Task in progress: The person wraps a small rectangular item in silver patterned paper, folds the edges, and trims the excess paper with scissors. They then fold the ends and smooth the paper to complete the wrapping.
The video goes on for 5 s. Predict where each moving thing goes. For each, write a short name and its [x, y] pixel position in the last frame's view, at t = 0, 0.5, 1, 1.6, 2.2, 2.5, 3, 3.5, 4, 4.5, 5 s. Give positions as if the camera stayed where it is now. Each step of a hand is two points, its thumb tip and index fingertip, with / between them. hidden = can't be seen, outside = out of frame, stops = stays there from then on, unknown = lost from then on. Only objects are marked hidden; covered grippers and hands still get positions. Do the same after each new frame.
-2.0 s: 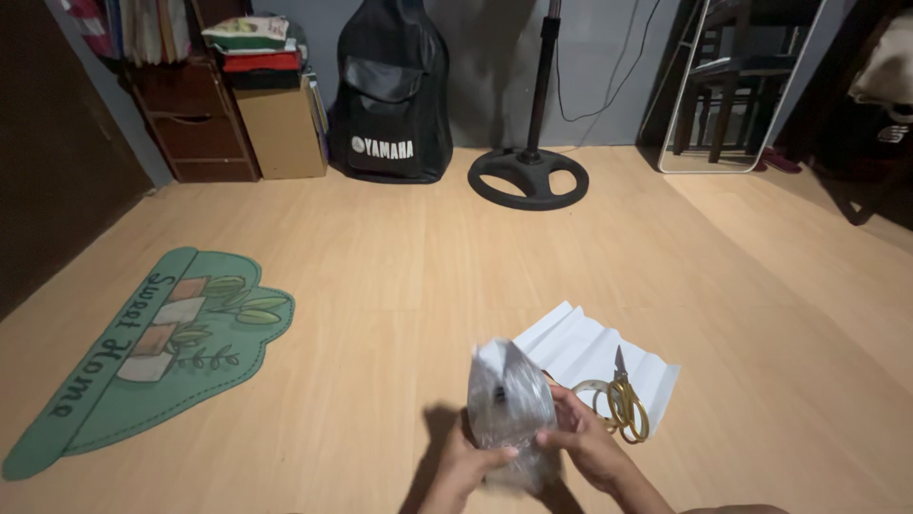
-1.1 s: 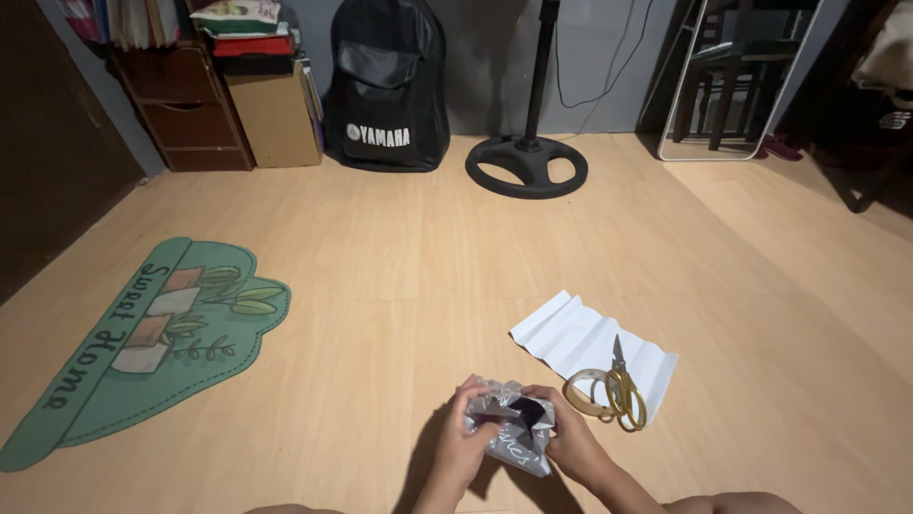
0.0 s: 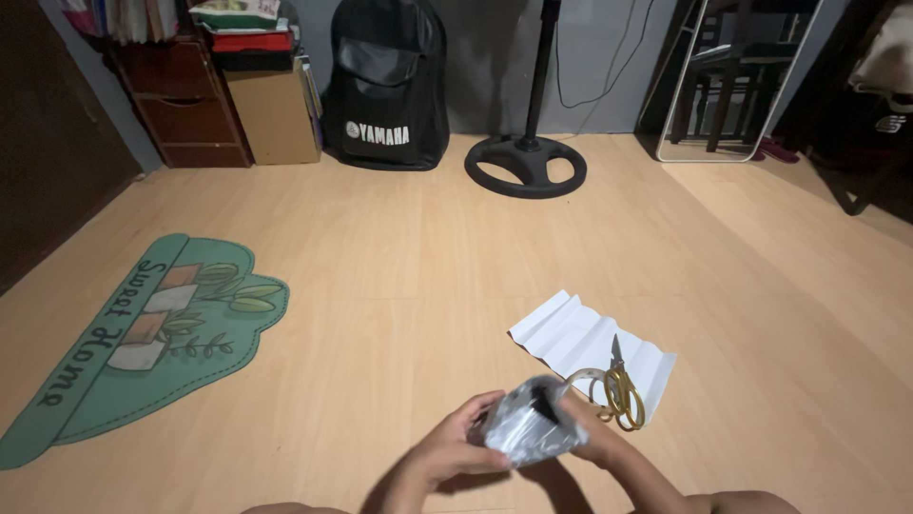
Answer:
box wrapped in silver patterned paper: [528, 424] [505, 405] [493, 400] [500, 414] [522, 394] [525, 395] [511, 417] [512, 420] [513, 417] [513, 409] [515, 400]
left hand: [505, 468]/[504, 399] [494, 429]/[484, 390] [488, 432]/[486, 396] [498, 442]/[493, 398] [493, 426]/[482, 387] [500, 428]/[491, 390] [511, 441]/[502, 396] [510, 446]/[501, 398] [508, 448]/[501, 397] [509, 441]/[497, 392] [515, 435]/[487, 388]
right hand: [538, 431]/[530, 388] [607, 374]/[606, 352] [522, 406]/[532, 387] [531, 401]/[543, 396] [492, 429]/[506, 398] [499, 419]/[523, 408] [544, 406]/[548, 403] [528, 400]/[549, 377] [529, 392]/[541, 379] [540, 391]/[550, 370] [525, 424]/[545, 378]

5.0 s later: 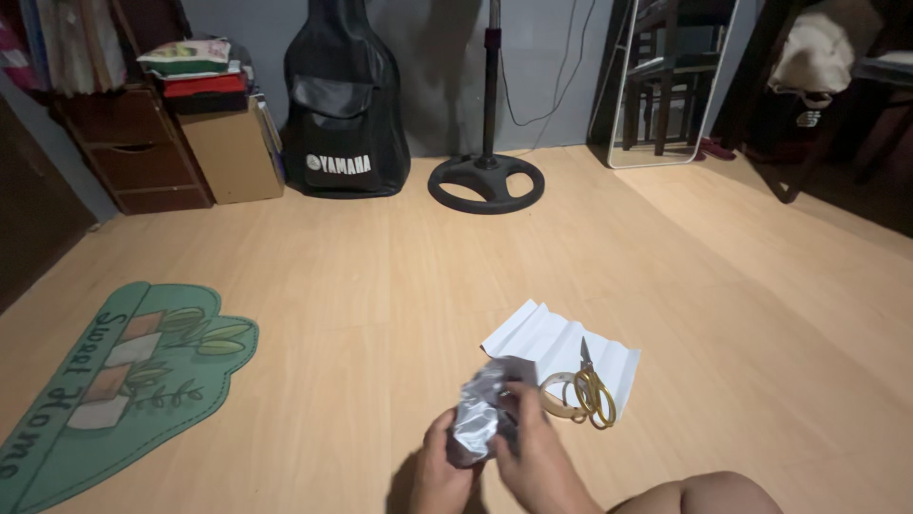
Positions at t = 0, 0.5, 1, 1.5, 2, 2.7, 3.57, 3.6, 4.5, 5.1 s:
box wrapped in silver patterned paper: [485, 414] [485, 426] [497, 416] [487, 420] [486, 419] [491, 427] [490, 447] [490, 447] [497, 459] [492, 459]
left hand: [489, 449]/[458, 405] [477, 451]/[468, 419] [485, 460]/[460, 414] [482, 468]/[480, 420] [482, 461]/[474, 415] [473, 473]/[476, 419] [488, 477]/[480, 427] [487, 478]/[480, 429] [489, 478]/[477, 437] [481, 466]/[469, 425]
right hand: [495, 437]/[510, 388] [509, 417]/[521, 396] [545, 395]/[557, 380] [521, 434]/[513, 414] [529, 439]/[519, 420] [544, 454]/[538, 441] [510, 460]/[498, 423] [510, 457]/[498, 422] [507, 449]/[513, 415] [511, 425]/[514, 408]

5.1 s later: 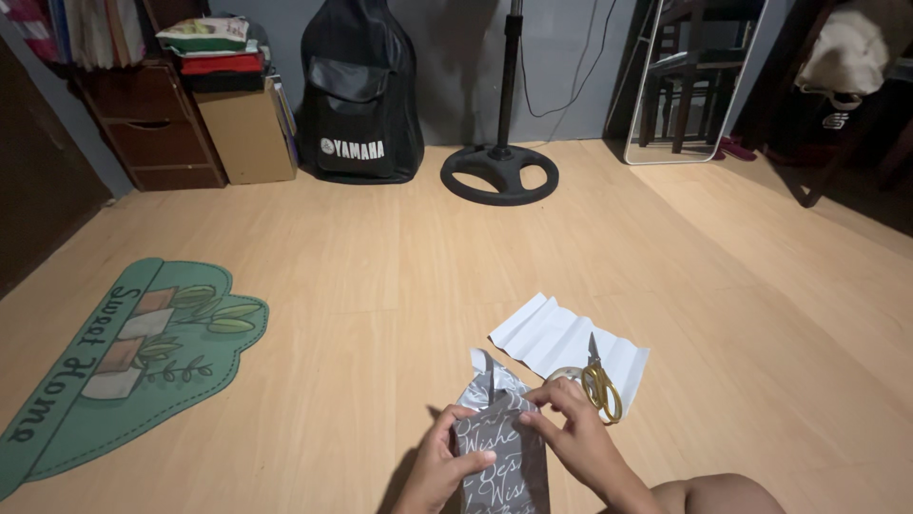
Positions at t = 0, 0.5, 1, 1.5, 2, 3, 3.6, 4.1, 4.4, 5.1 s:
box wrapped in silver patterned paper: [502, 450] [490, 438] [468, 423] [460, 423] [450, 439] [467, 436] [456, 430] [440, 421] [434, 422] [433, 415]
gold-handled scissors: [596, 378] [596, 378] [596, 378] [596, 378] [596, 378] [598, 370] [591, 420] [557, 451] stops
left hand: [491, 456]/[480, 415] [493, 460]/[478, 403] [459, 451]/[478, 403] [462, 449]/[481, 419] [462, 468]/[473, 433] [470, 486]/[479, 389] [458, 476]/[460, 386] [451, 461]/[437, 378] [449, 463]/[436, 379] [465, 441]/[430, 369]
right hand: [522, 417]/[526, 401] [520, 434]/[521, 424] [541, 419]/[544, 429] [506, 431]/[501, 432] [515, 446]/[512, 455] [591, 391]/[616, 389] [576, 423]/[578, 451] [563, 471]/[558, 479] [566, 474]/[561, 474] [559, 475]/[573, 472]

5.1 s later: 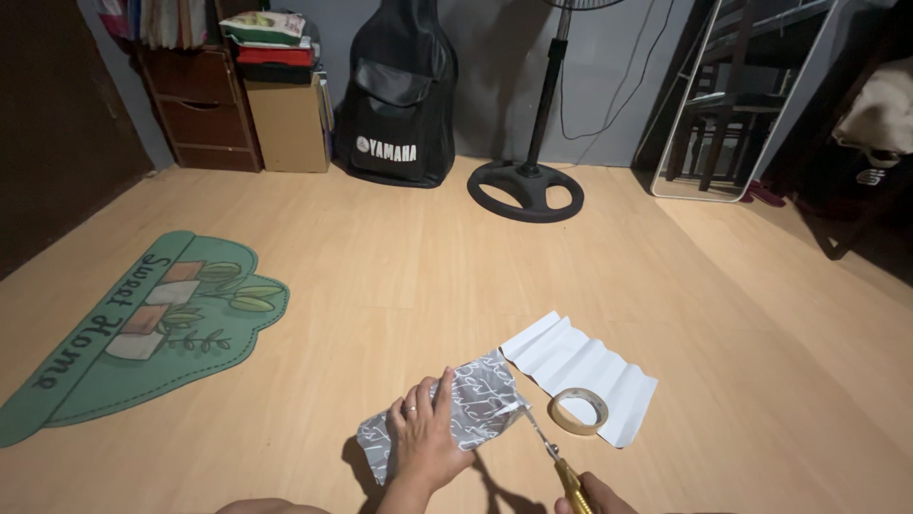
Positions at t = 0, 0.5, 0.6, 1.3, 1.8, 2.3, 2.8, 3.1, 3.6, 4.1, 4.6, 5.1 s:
box wrapped in silver patterned paper: [442, 417] [446, 417] [448, 415] [450, 420] [451, 420] [458, 428] [465, 462] [476, 473] [474, 474] [460, 427] [457, 409] [465, 409]
gold-handled scissors: [561, 464] [553, 459] [554, 458] [547, 465] [543, 459] [542, 457] [540, 476] [540, 476] [552, 476] [553, 465] [545, 456] [547, 456]
left hand: [471, 446]/[445, 370] [482, 442]/[448, 366] [481, 445]/[448, 367] [467, 454]/[450, 367] [468, 453]/[454, 367] [476, 457]/[465, 381] [487, 513]/[471, 419] [483, 474]/[457, 457] [478, 491]/[452, 461] [460, 444]/[449, 397] [460, 431]/[458, 396] [457, 421]/[468, 392]
right hand: [559, 496]/[573, 495] [546, 493]/[565, 485] [546, 492]/[564, 486] [551, 507]/[555, 502] [549, 501]/[549, 503] [542, 492]/[546, 499] [538, 476]/[536, 513] [534, 477]/outside [543, 478]/[547, 506] [558, 490]/[561, 508] [547, 483]/[545, 500] [548, 484]/[546, 498]

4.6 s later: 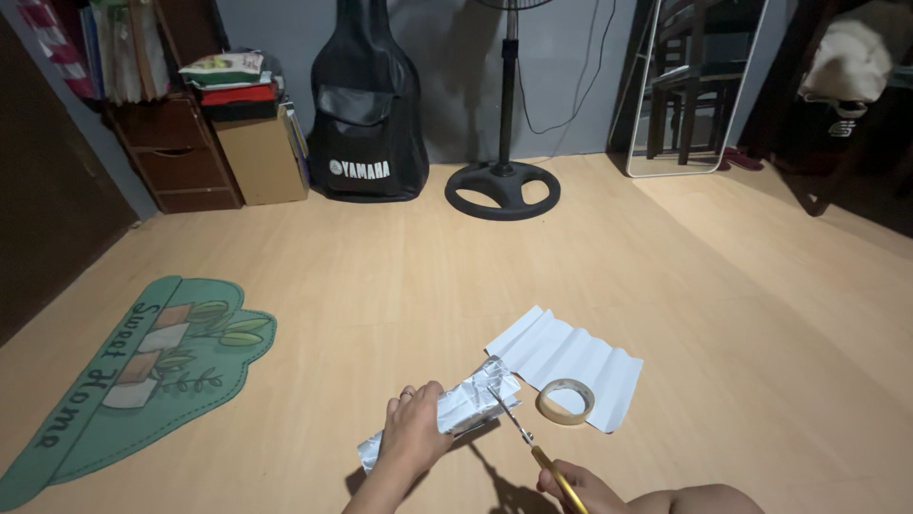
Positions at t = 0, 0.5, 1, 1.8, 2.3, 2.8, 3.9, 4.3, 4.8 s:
box wrapped in silver patterned paper: [439, 414] [447, 413] [448, 413] [435, 438] [426, 433] [435, 437] [437, 418] [437, 415] [446, 409]
gold-handled scissors: [535, 448] [536, 447] [536, 447] [536, 468] [533, 473] [531, 468] [529, 470] [524, 465] [528, 453]
left hand: [444, 436]/[439, 401] [440, 426]/[448, 396] [441, 425]/[451, 399] [440, 462]/[443, 429] [425, 440]/[368, 472] [402, 455]/[388, 472] [442, 443]/[436, 441] [442, 439]/[440, 435] [452, 441]/[445, 436]
right hand: [543, 475]/[545, 491] [543, 475]/[544, 489] [543, 474]/[545, 491] [542, 460]/[536, 497] [537, 452]/[538, 502] [529, 454]/[541, 499] [532, 470]/[531, 512] [521, 479]/[528, 503] [526, 479]/[534, 494]

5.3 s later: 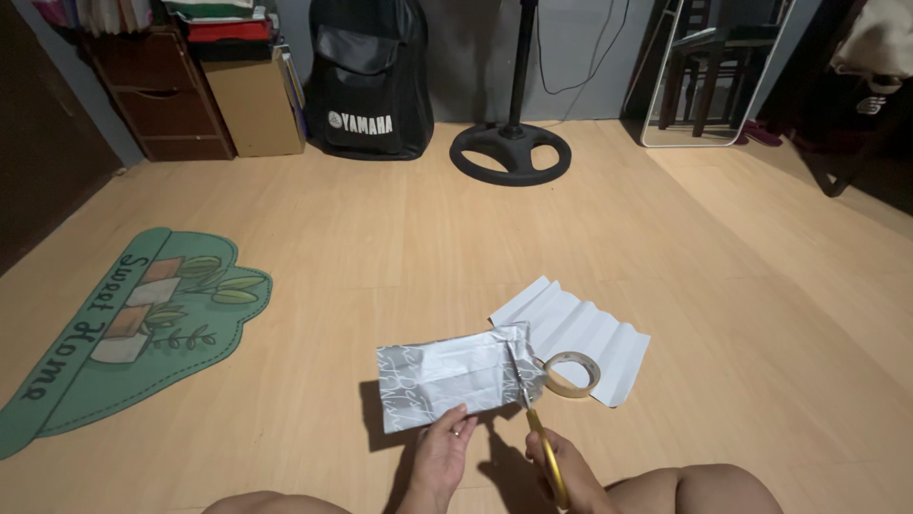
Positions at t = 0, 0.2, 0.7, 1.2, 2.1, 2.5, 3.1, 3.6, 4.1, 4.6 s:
box wrapped in silver patterned paper: [455, 377] [460, 377] [459, 381] [444, 376] [438, 375] [429, 364] [429, 366] [443, 349] [437, 332] [431, 330]
gold-handled scissors: [532, 415] [536, 415] [539, 414] [541, 425] [533, 426] [526, 430] [523, 441] [531, 418] hidden hidden
left hand: [460, 409]/[453, 407] [464, 411]/[458, 410] [464, 417]/[464, 407] [443, 414]/[435, 387] [439, 409]/[425, 382] [396, 398]/[404, 365] [414, 381]/[410, 355] [438, 378]/[431, 342] [434, 373]/[419, 329] [427, 377]/[412, 325]
right hand: [531, 436]/[534, 456] [533, 432]/[537, 452] [536, 431]/[542, 451] [551, 440]/[543, 473] [536, 451]/[539, 463] [528, 466]/[531, 471] [520, 471]/[523, 478] [541, 452]/[520, 453] unknown

